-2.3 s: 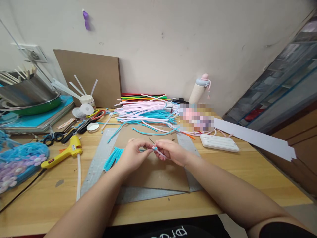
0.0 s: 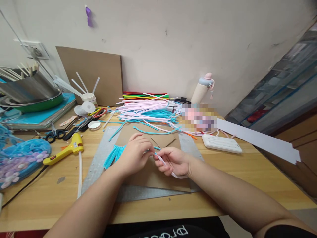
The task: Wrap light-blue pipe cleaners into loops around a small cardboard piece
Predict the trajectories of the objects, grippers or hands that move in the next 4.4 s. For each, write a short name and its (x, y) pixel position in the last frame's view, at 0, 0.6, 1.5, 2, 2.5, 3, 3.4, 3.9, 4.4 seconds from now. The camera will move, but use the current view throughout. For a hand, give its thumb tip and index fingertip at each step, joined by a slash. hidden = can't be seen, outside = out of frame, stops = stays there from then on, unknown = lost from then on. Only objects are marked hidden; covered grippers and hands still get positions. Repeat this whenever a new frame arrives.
looped light-blue pipe cleaner piece: (114, 156) (114, 156) (115, 155) (114, 154) (113, 155) (113, 156) (106, 156) (117, 167) (105, 155)
pale pink pipe cleaner: (173, 174) (172, 168) (156, 154) (176, 174) (176, 174) (155, 156) (207, 174) (196, 182) (168, 159)
left hand: (151, 152)/(153, 155) (150, 154)/(152, 157) (150, 155)/(154, 160) (153, 154)/(154, 154) (153, 153)/(154, 155) (150, 155)/(153, 159) (143, 153)/(146, 147) (132, 155)/(129, 152) (115, 139)/(110, 140)
right hand: (158, 157)/(159, 158) (157, 156)/(158, 161) (158, 163)/(161, 167) (158, 155)/(162, 156) (159, 155)/(162, 155) (158, 163)/(162, 165) (161, 168)/(161, 162) (186, 178)/(179, 173) (176, 162)/(168, 158)

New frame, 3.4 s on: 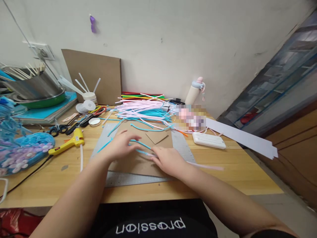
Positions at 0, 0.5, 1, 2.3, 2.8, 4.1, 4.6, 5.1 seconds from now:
looped light-blue pipe cleaner piece: (105, 147) (114, 158) (104, 147) (99, 142) (96, 143) stops
pale pink pipe cleaner: (191, 163) (181, 170) (159, 151) (161, 141) (158, 142) (167, 145) (146, 116) hidden
left hand: (138, 145)/(141, 141) (128, 148)/(126, 146) (114, 133)/(109, 135) (135, 138)/(136, 137) (124, 138)/(129, 138) (130, 141)/(129, 143) (128, 139)/(130, 140) (127, 138)/(131, 138)
right hand: (152, 159)/(153, 154) (173, 167)/(168, 163) (165, 154)/(159, 150) (177, 140)/(175, 141) (176, 143)/(176, 144) (142, 139)/(142, 142) (152, 121)/(148, 120) (134, 126)/(135, 127)

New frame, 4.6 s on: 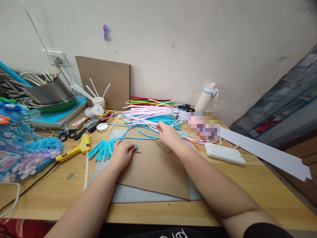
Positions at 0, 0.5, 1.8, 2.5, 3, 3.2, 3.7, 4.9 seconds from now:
light-blue pipe cleaner: (154, 138) (157, 135) (177, 146) (173, 148) (174, 149) (180, 149) (181, 156) (172, 148)
right hand: (161, 130)/(157, 128) (141, 133)/(142, 133) (143, 146)/(145, 151) (146, 148)/(148, 150) (144, 147)/(144, 147) stops

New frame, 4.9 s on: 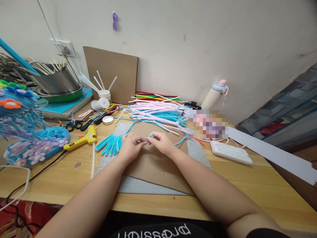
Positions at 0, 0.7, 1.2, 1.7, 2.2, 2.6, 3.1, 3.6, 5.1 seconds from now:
light-blue pipe cleaner: (178, 143) (178, 143) (187, 148) (169, 158) (170, 161) (171, 162) (173, 161) (171, 157) (177, 165)
left hand: (146, 142)/(147, 143) (145, 142)/(146, 144) (145, 139)/(145, 140) (146, 141)/(146, 141) (146, 142)/(145, 142) (147, 142)/(148, 137) (148, 144)/(149, 143) (151, 146)/(151, 144) (150, 149)/(149, 151)
right hand: (149, 139)/(150, 143) (149, 145)/(151, 145) (150, 137)/(151, 137) (148, 142)/(150, 140) (151, 141)/(151, 138) (151, 142)/(153, 140) (153, 142)/(156, 140) (148, 145)/(153, 147) (151, 151)/(155, 152)

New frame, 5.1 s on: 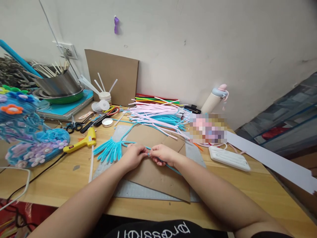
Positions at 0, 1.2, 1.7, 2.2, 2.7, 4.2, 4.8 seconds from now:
looped light-blue pipe cleaner piece: (109, 151) (111, 147) (112, 149) (112, 148) (113, 148) (109, 141) (115, 136)
light-blue pipe cleaner: (174, 170) (184, 189) (195, 200) (183, 193) (184, 191) (159, 154) (179, 169)
left hand: (148, 154)/(147, 156) (147, 154)/(148, 157) (146, 157)/(147, 161) (148, 157)/(148, 160) (149, 157)/(152, 157) (149, 152)/(152, 154) (188, 167)/(195, 166)
right hand: (149, 156)/(153, 157) (151, 155)/(151, 158) (150, 163)/(154, 162) (152, 159)/(152, 163) (154, 159)/(153, 161) (168, 157)/(162, 155) (174, 160)/(168, 158)

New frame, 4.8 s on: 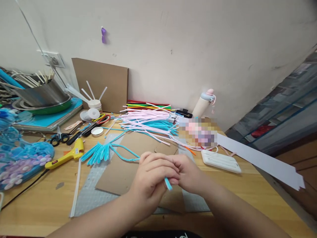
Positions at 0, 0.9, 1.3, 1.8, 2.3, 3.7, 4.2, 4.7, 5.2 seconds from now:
looped light-blue pipe cleaner piece: (98, 153) (93, 151) (92, 153) (92, 151) (94, 152) (108, 147) stops
light-blue pipe cleaner: (168, 184) (134, 163) (135, 167) (138, 170) (142, 175) (154, 173) stops
small bunch of blue and pink pipe cleaners: hidden (151, 114) (158, 69) (147, 142) (147, 142) hidden hidden hidden hidden
left hand: (176, 182)/(183, 180) (143, 164)/(149, 180) (143, 168)/(150, 184) (146, 172)/(151, 190) (142, 170)/(153, 186) (160, 149)/(159, 147) (159, 158)/(156, 154) (160, 160)/(158, 158) (161, 161)/(159, 159)
right hand: (163, 173)/(158, 170) (156, 108)/(156, 109) (169, 84)/(166, 87) (162, 146)/(164, 152) (154, 140)/(152, 137) (162, 152)/(156, 148) (168, 159)/(160, 160) (166, 159)/(161, 164) (166, 158)/(163, 164)

